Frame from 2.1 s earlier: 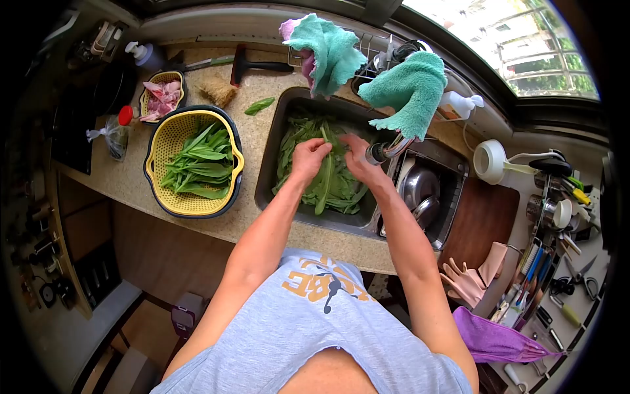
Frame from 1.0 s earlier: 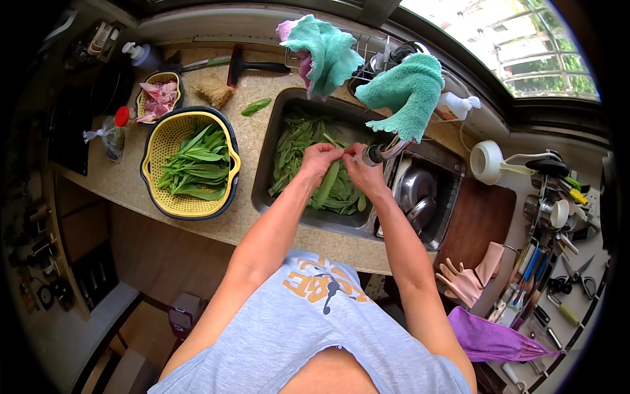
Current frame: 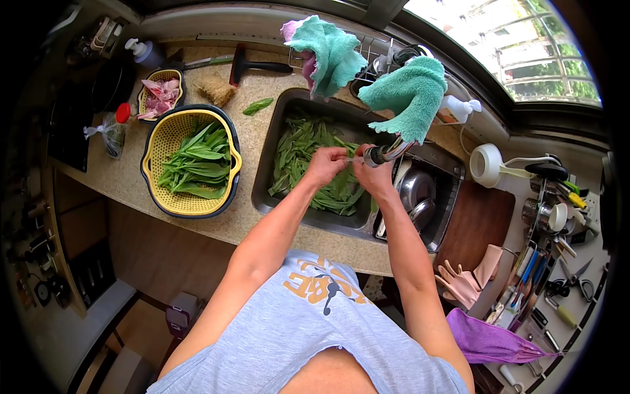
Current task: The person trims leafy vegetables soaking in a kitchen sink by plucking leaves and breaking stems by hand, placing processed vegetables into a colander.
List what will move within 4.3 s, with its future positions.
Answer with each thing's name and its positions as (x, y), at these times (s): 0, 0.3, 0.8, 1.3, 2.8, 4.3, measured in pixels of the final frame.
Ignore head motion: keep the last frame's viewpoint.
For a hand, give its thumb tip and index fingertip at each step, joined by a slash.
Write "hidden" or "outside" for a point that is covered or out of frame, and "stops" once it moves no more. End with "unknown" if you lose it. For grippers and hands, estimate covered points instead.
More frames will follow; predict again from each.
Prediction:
large leafy green vegetable stalk: (350, 154) (348, 151) (338, 161) (331, 163) (339, 147) (333, 142)
left hand: (346, 163)/(348, 156) (344, 157)/(345, 150) (333, 152)/(330, 156) (325, 148)/(329, 145) (336, 155)/(337, 144) (329, 151)/(328, 145)
right hand: (357, 159)/(359, 155) (353, 158)/(357, 153) (342, 154)/(342, 154) (334, 153)/(332, 154) (347, 149)/(349, 149) (343, 146)/(345, 146)

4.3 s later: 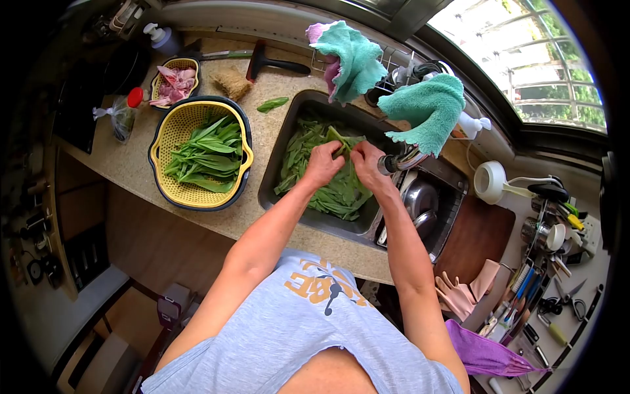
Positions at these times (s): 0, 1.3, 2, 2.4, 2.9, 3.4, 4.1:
large leafy green vegetable stalk: (345, 147) (345, 141) (340, 146) (335, 144) (332, 153) (337, 160) (338, 165)
left hand: (341, 155)/(340, 150) (342, 154)/(340, 151) (342, 158)/(344, 151) (336, 149)/(337, 147) (327, 154)/(328, 146) (336, 160)/(336, 158) (338, 168)/(338, 160)
right hand: (355, 152)/(357, 152) (348, 157)/(351, 150) (351, 166)/(356, 156) (347, 177)/(352, 167) (347, 169)/(346, 163) (343, 165)/(345, 162) (344, 166)/(345, 157)

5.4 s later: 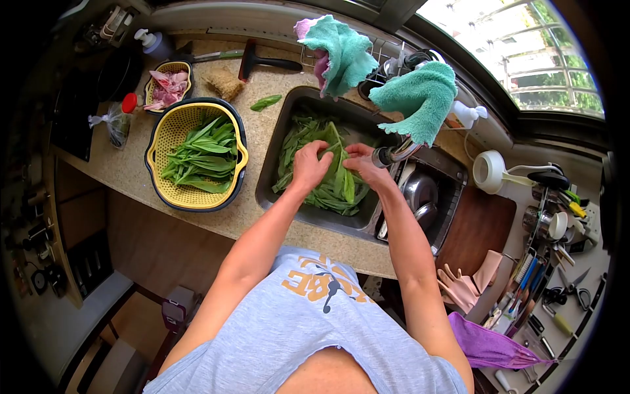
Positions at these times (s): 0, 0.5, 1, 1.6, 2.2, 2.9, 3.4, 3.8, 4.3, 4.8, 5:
large leafy green vegetable stalk: (343, 163) (342, 162) (344, 162) (344, 162) (343, 161) (335, 159) (334, 162) (328, 155) (329, 149) (333, 143) (334, 145)
left hand: (330, 155)/(326, 146) (339, 158)/(339, 157) (340, 156)/(339, 154) (338, 156)/(340, 162) (337, 157)/(337, 155) (335, 158)/(332, 154) (334, 162)/(333, 162) (329, 152)/(325, 151) (330, 145)/(329, 144) stops
right hand: (343, 163)/(344, 151) (344, 165)/(344, 152) (346, 161)/(347, 154) (346, 160)/(345, 157) (347, 161)/(347, 157) (341, 161)/(339, 156) (343, 160)/(343, 157) (344, 162)/(345, 157) (344, 165)/(347, 161) stops

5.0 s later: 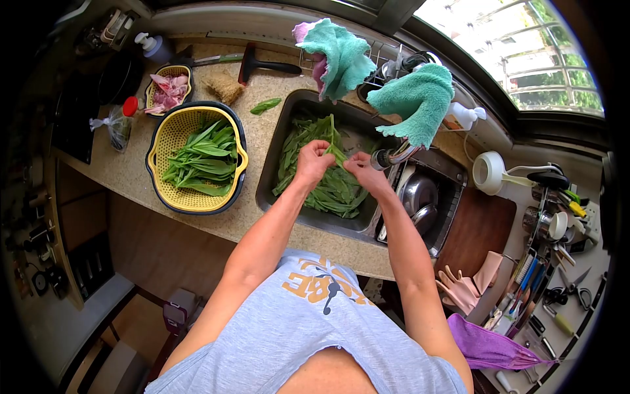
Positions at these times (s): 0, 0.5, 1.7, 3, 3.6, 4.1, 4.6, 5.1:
large leafy green vegetable stalk: (334, 148) (341, 151) (340, 157) (299, 140) (270, 139) (197, 148) stops
left hand: (334, 156)/(331, 146) (338, 161)/(336, 153) (337, 153)/(339, 157) (304, 153)/(301, 146) (271, 151)/(266, 146) (181, 152)/(182, 150) (332, 152)/(332, 142) (351, 156)/(351, 156)
right hand: (344, 165)/(350, 166) (345, 158)/(344, 160) (345, 156)/(346, 158) (336, 205)/(335, 203) (309, 178)/(308, 173) (338, 150)/(337, 148) (340, 147)/(338, 139) (354, 154)/(355, 150)

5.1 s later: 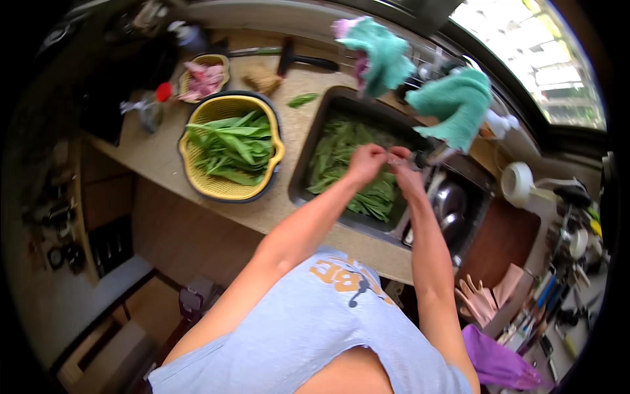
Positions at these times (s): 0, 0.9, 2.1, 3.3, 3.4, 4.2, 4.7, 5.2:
small leafy green vegetable sprig: hidden (370, 163) (366, 162) (379, 162) (381, 167) (395, 174) (386, 171) (374, 160)
left hand: (386, 156)/(385, 156) (369, 149)/(370, 147) (363, 146)/(366, 148) (382, 152)/(380, 149) (384, 153)/(383, 151) (386, 163)/(389, 158) (368, 164)/(369, 160) (368, 152)/(361, 146)
right hand: (389, 155)/(390, 151) (376, 150)/(373, 154) (378, 148)/(376, 147) (386, 158)/(387, 155) (389, 157)/(390, 154) (397, 160)/(401, 158) (388, 153)/(389, 155) (380, 149)/(379, 145)

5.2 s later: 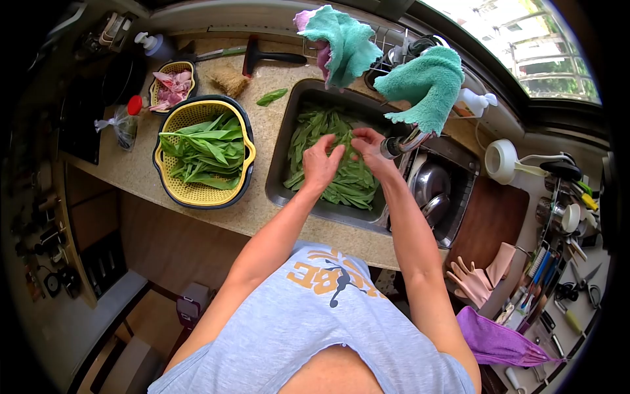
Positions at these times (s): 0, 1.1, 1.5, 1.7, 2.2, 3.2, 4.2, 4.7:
left hand: (341, 143)/(333, 137) (346, 147)/(345, 142) (345, 145)/(342, 140) (345, 143)/(341, 139) (346, 142)/(341, 140) (347, 156)/(345, 153) (338, 134)/(341, 140) (345, 144)/(346, 143)
right hand: (353, 138)/(352, 134) (351, 147)/(353, 146) (349, 151)/(352, 143) (350, 148)/(351, 142) (353, 146)/(353, 144) (357, 136)/(362, 129) (356, 147)/(355, 140) (353, 145)/(351, 138)

